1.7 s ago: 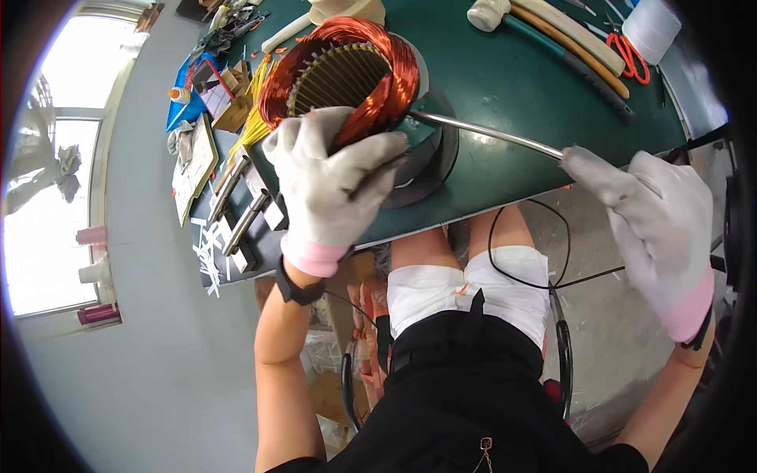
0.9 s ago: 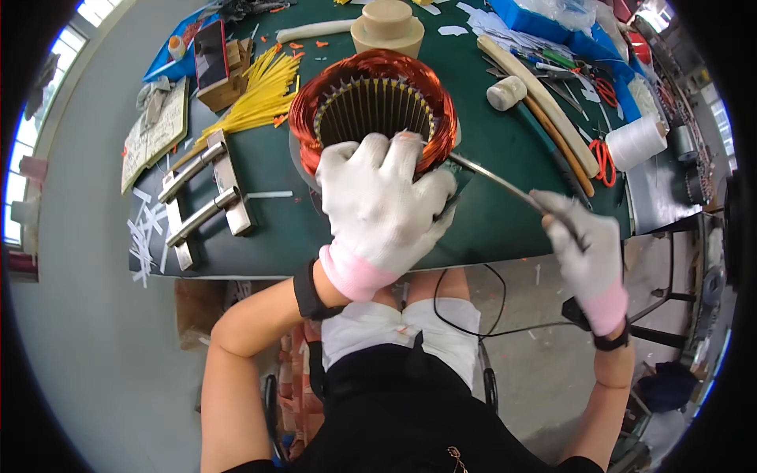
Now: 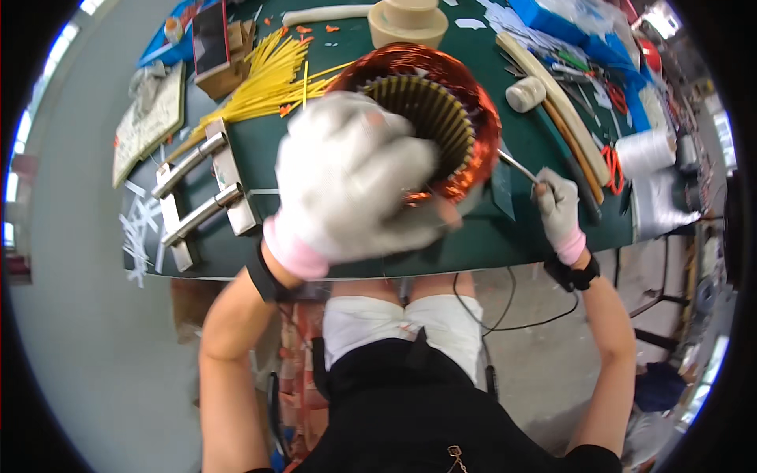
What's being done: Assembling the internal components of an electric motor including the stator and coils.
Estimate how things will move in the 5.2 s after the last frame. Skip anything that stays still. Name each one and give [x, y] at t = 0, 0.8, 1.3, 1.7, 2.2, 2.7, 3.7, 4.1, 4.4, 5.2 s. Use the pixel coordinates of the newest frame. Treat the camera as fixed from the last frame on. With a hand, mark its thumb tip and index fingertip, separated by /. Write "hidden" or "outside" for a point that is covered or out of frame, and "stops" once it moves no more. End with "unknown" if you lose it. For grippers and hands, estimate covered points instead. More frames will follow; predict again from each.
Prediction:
motor stator with copper windings: [412, 136] [428, 146] [409, 128] [391, 126] [382, 122] [411, 135] [407, 140] [408, 146] [409, 137] [399, 132]
metal rod with ring handle: [523, 169] [525, 226] [533, 217] [531, 170] [552, 161] [573, 152] [547, 234] [558, 246] [543, 212] [552, 176]
dark green plastic card: [503, 192] [464, 204] [504, 181] [505, 166] [507, 147] [508, 129] [491, 201] [493, 210] [488, 208] [502, 179]
left hand: [449, 183]/[430, 160] [392, 218]/[431, 210] [440, 215]/[465, 202] [474, 224]/[481, 186] [362, 140]/[360, 161] [465, 154]/[477, 152] [420, 240]/[440, 223] [434, 249]/[450, 231] [444, 238]/[453, 228] [392, 173]/[369, 176]
right hand: [532, 182]/[538, 197] [570, 282]/[564, 262] [571, 258]/[557, 222] [557, 197]/[552, 199] [539, 187]/[531, 197] [601, 200]/[592, 196] [604, 296]/[589, 260] [605, 304]/[593, 267] [573, 245]/[562, 222] [544, 218]/[537, 226]

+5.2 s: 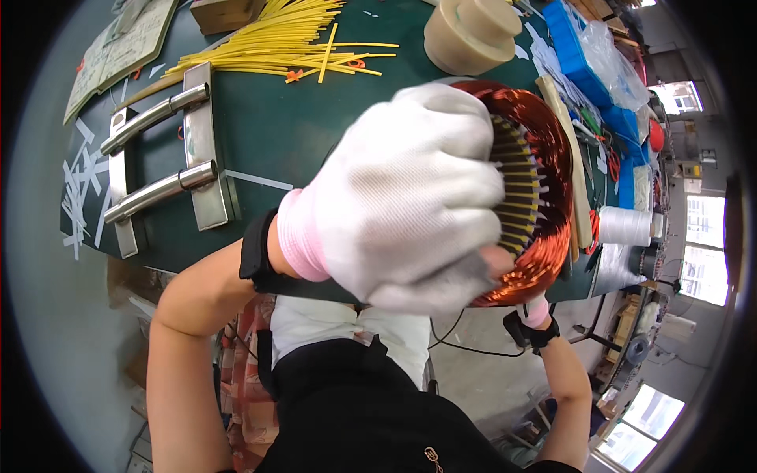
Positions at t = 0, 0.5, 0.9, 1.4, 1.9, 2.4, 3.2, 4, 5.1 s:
motor stator with copper windings: [491, 195] [401, 130] [401, 141] [393, 129] [434, 149] [471, 184] [393, 135] [401, 136] [430, 166]
metal rod with ring handle: [552, 234] [560, 214] [510, 284] [536, 288] [539, 239] [532, 255] [516, 286] [526, 256] [540, 221]
dark green plastic card: [479, 196] [471, 153] [390, 177] [423, 185] hidden hidden [403, 167] [445, 203] [475, 169]
left hand: [476, 250]/[425, 226] [496, 238]/[515, 251] [430, 262]/[476, 277] [432, 261]/[469, 259] [484, 322]/[528, 286] [456, 228]/[423, 219] [430, 258]/[481, 269] [485, 272]/[485, 279] [451, 219]/[424, 212]
right hand: [531, 270]/[515, 269] [588, 268]/[580, 258] [530, 337]/[531, 328] [556, 332]/[562, 305] [559, 275]/[551, 285] [526, 247]/[516, 254] [539, 343]/[540, 324] [555, 285]/[544, 262] [495, 259]/[520, 238]

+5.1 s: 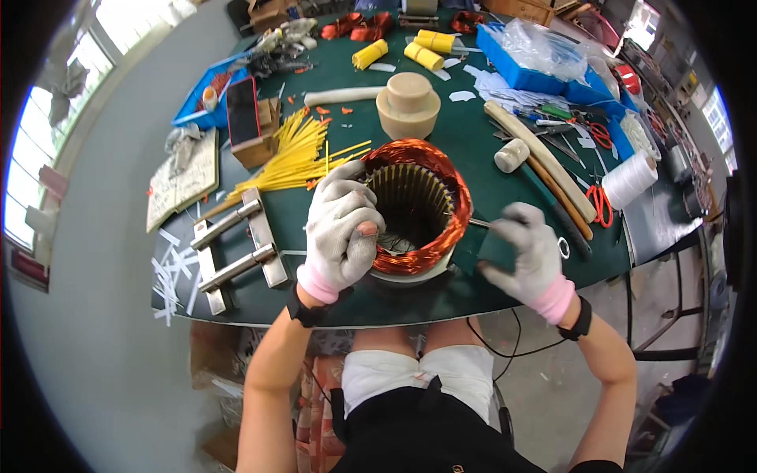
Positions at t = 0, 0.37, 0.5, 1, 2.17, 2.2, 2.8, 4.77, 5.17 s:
motor stator with copper windings: [410, 213] [401, 215] [402, 215] [394, 227] [399, 218] [400, 217] [398, 210] stops
stack of white insulation papers: [497, 90] [497, 90] [497, 90] [505, 92] [506, 210] [502, 217] [510, 232] stops
white insulation paper piece: hidden hidden hidden hidden hidden hidden hidden [494, 183] [499, 201]
left hand: [384, 224]/[377, 229] [414, 260]/[409, 242] [414, 252]/[407, 243] [410, 273]/[396, 266] [393, 262]/[388, 252] [391, 257]/[387, 248] [406, 328]/[414, 314] [329, 182]/[316, 158] [345, 182]/[352, 154]
right hand: [485, 261]/[489, 233] [509, 213]/[517, 203] [512, 182]/[514, 173] [516, 113]/[515, 114] [525, 212]/[512, 185] [511, 241]/[500, 209] [491, 294]/[491, 265] [509, 194]/[499, 166] [521, 215]/[507, 193]

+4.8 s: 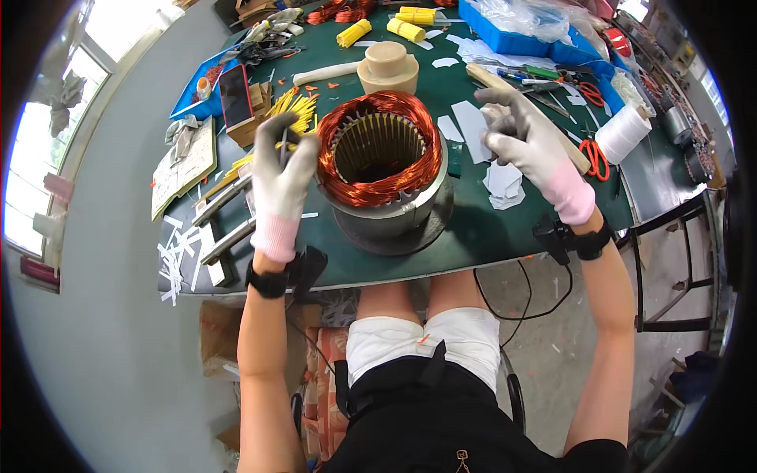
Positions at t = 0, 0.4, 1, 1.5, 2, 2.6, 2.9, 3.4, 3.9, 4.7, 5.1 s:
motor stator with copper windings: [383, 166] [387, 166] [408, 164] [418, 164] [416, 165] [418, 164] [419, 163] [416, 165] stops
white insulation paper piece: [472, 130] [478, 145] [481, 116] hidden hidden hidden hidden hidden [408, 81] hidden hidden
left hand: [310, 139]/[298, 120] [325, 139]/[331, 115] [374, 112]/[378, 85] [376, 103]/[384, 94] [380, 100]/[392, 93] [377, 94]/[391, 89] [376, 93]/[391, 88] [377, 91]/[394, 92] [384, 87]/[392, 86] [397, 90]/[398, 85] [384, 87]/[394, 81]
right hand: [487, 138]/[476, 114] [501, 156]/[485, 136] [483, 110]/[478, 113] [433, 93]/[431, 98] [434, 91]/[430, 94] [438, 96]/[436, 100] [440, 89]/[435, 93] [422, 87]/[419, 92] [415, 85]/[408, 86] [423, 90]/[417, 90] [393, 80]/[385, 82]

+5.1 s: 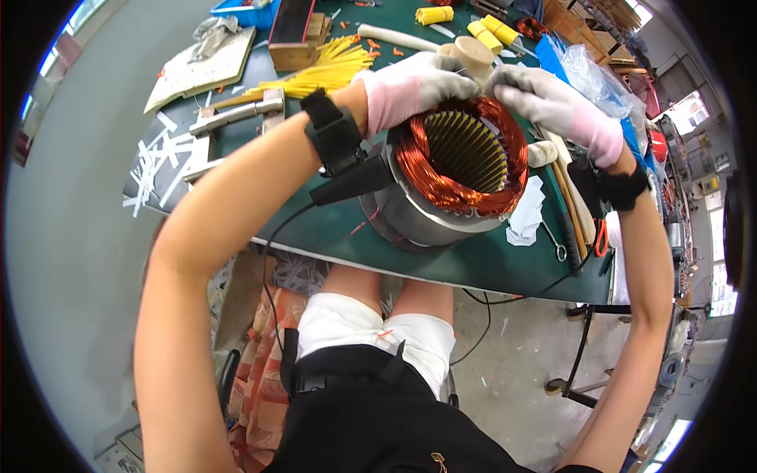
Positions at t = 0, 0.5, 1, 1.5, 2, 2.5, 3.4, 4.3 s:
motor stator with copper windings: [453, 168] [450, 169] [445, 166] [443, 169] [457, 169] [434, 169] [429, 170] [417, 163]
white insulation paper piece: hidden [360, 94] [345, 110] [370, 131] hidden hidden [441, 87] hidden
left hand: [481, 85]/[484, 83] [353, 78]/[372, 74] [326, 89]/[345, 96] [368, 132]/[369, 122] [413, 104]/[409, 104] [409, 75]/[405, 77] [409, 80]/[412, 82] [396, 78]/[397, 78]
right hand: [490, 83]/[476, 80] [482, 70]/[467, 64] [484, 83]/[458, 74] [488, 76]/[453, 71] [485, 74]/[456, 76] [456, 70]/[431, 76] [456, 64]/[438, 86] [464, 97]/[443, 80]

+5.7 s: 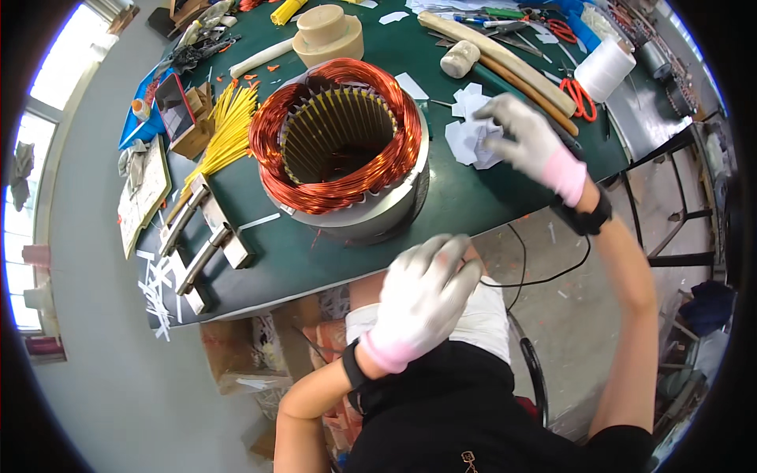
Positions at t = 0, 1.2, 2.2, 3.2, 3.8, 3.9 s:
motor stator with copper windings: [341, 151] [341, 151] [341, 151] [362, 131] stops
white insulation paper piece: [296, 83] [296, 83] [296, 83] [328, 158] stops
white insulation paper piece: hidden [460, 236] [313, 162] [287, 73] hidden hidden
white insulation paper piece: hidden [465, 261] [474, 209] [371, 35] hidden hidden
left hand: [451, 281]/[459, 263] [441, 239]/[435, 243] [293, 164]/[295, 155] [304, 91]/[319, 59] [313, 60]/[334, 50] [317, 61]/[334, 53]
right hand: [485, 137]/[477, 113] [487, 238]/[470, 232] [479, 197]/[469, 184] [369, 45]/[370, 51] [382, 39]/[381, 46] [386, 42]/[381, 47]

